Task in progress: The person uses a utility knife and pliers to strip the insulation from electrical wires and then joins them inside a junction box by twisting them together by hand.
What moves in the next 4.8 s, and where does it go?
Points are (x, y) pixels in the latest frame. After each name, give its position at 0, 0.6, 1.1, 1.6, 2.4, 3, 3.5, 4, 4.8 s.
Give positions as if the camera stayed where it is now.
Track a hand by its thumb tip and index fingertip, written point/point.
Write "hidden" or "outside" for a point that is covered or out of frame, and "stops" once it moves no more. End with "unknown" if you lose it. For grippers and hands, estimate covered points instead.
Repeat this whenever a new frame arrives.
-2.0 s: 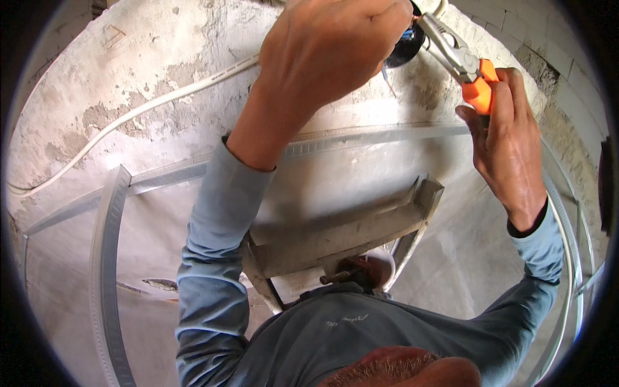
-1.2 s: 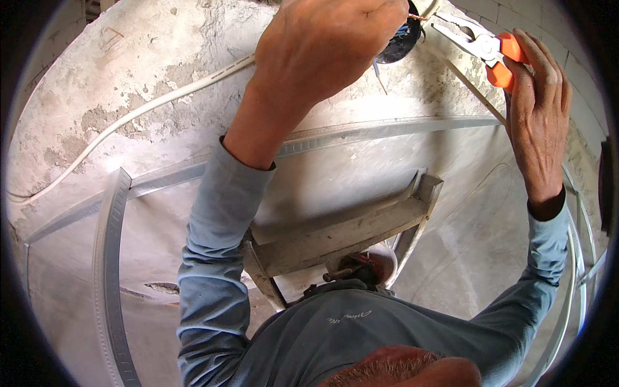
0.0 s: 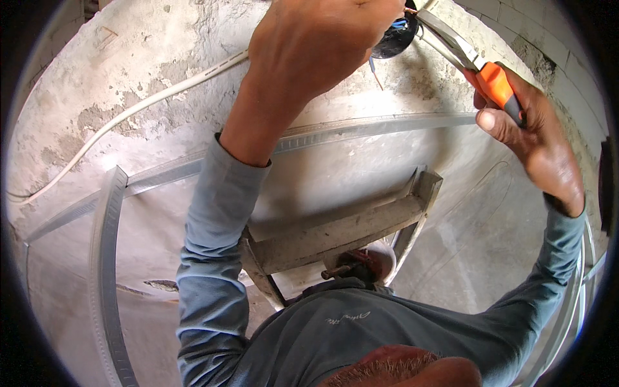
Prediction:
orange-handled pliers: (481, 70) (442, 57) (436, 50) (439, 52) (435, 59) (418, 60) (411, 61) (415, 50) (422, 60)
left hand: (391, 6)/(391, 4) (396, 15)/(403, 6) (388, 14)/(394, 9) (394, 17)/(392, 12) (398, 20)/(397, 13) (384, 11)/(393, 3) (392, 10)/(402, 0) (397, 11)/outside (392, 10)/(402, 2)
right hand: (470, 118)/(477, 83) (418, 91)/(427, 68) (411, 81)/(422, 55) (412, 80)/(424, 58) (398, 73)/(412, 59) (388, 86)/(389, 71) (383, 83)/(395, 63) (404, 65)/(419, 44) (393, 68)/(404, 52)

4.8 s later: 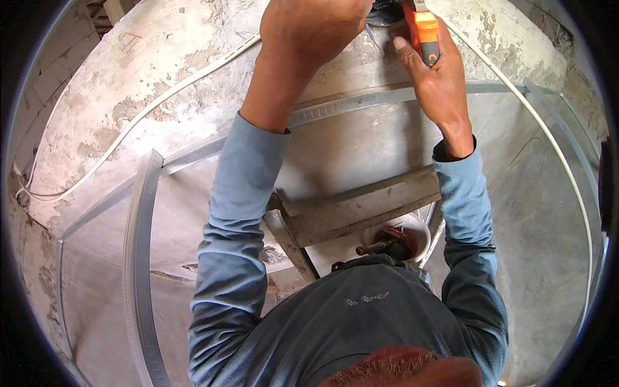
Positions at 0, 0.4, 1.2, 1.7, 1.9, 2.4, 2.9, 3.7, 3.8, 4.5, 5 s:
orange-handled pliers: (423, 24) (428, 27) hidden outside (499, 0) (496, 3) (479, 33) (442, 41) (436, 37) (414, 41) (415, 41)
dark wire bunch with twisted copper ends: hidden hidden hidden outside outside outside outside outside outside (368, 5) (370, 4)

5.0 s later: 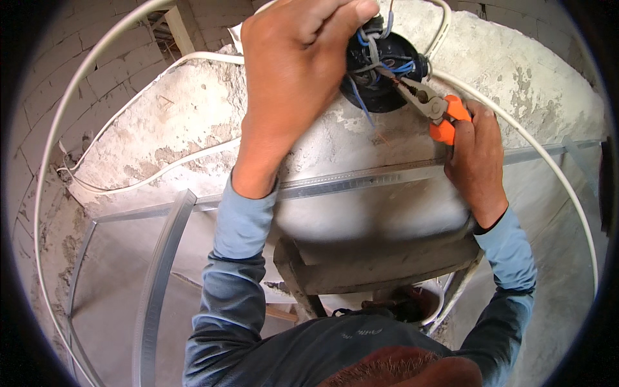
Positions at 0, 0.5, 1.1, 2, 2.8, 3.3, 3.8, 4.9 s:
orange-handled pliers: (440, 111) (438, 111) (431, 114) (439, 115) (445, 130) (460, 140) (433, 113) outside
gray wire bunch with copper ends: (389, 21) (389, 21) (383, 20) (369, 44) (394, 28) hidden hidden (369, 28)
left hand: (366, 7)/(360, 5) (358, 44)/(354, 17) (364, 42)/(366, 25) (345, 53)/(342, 40) (391, 31)/(387, 27) (362, 38)/(361, 34) (363, 31)/(366, 25) (355, 44)/(343, 29)
right hand: (459, 132)/(457, 123) (456, 136)/(455, 127) (450, 142)/(448, 122) (458, 152)/(455, 129) (439, 177)/(450, 150) (444, 181)/(458, 155) (398, 147)/(416, 121) (387, 13)/outside

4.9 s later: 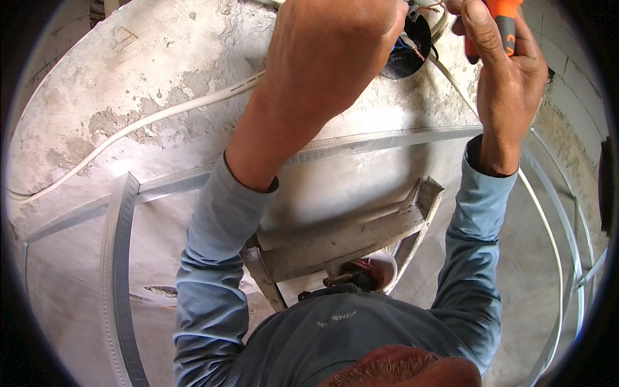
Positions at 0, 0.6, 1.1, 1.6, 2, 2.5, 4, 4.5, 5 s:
orange-handled pliers: (497, 15) (493, 21) (501, 29) (480, 12) (490, 13) hidden (504, 67) (493, 80) (486, 79)
gray wire bunch with copper ends: (416, 8) (428, 12) (429, 14) (419, 6) (424, 11) (424, 13) (439, 20) (440, 22) (436, 24)
left hand: (401, 15)/(403, 0) (420, 17)/(420, 9) (421, 16)/(419, 12) (412, 16)/(412, 11) (401, 13)/(412, 13) (390, 20)/(399, 21) (413, 23)/(419, 27) (419, 22)/(420, 24) (414, 20)/(412, 26)
right hand: (452, 8)/outside (446, 8)/outside (469, 37)/(475, 7) (433, 17)/outside (430, 3)/outside (437, 2)/outside (504, 102)/(499, 77) (488, 115)/(486, 99) (480, 120)/(484, 91)

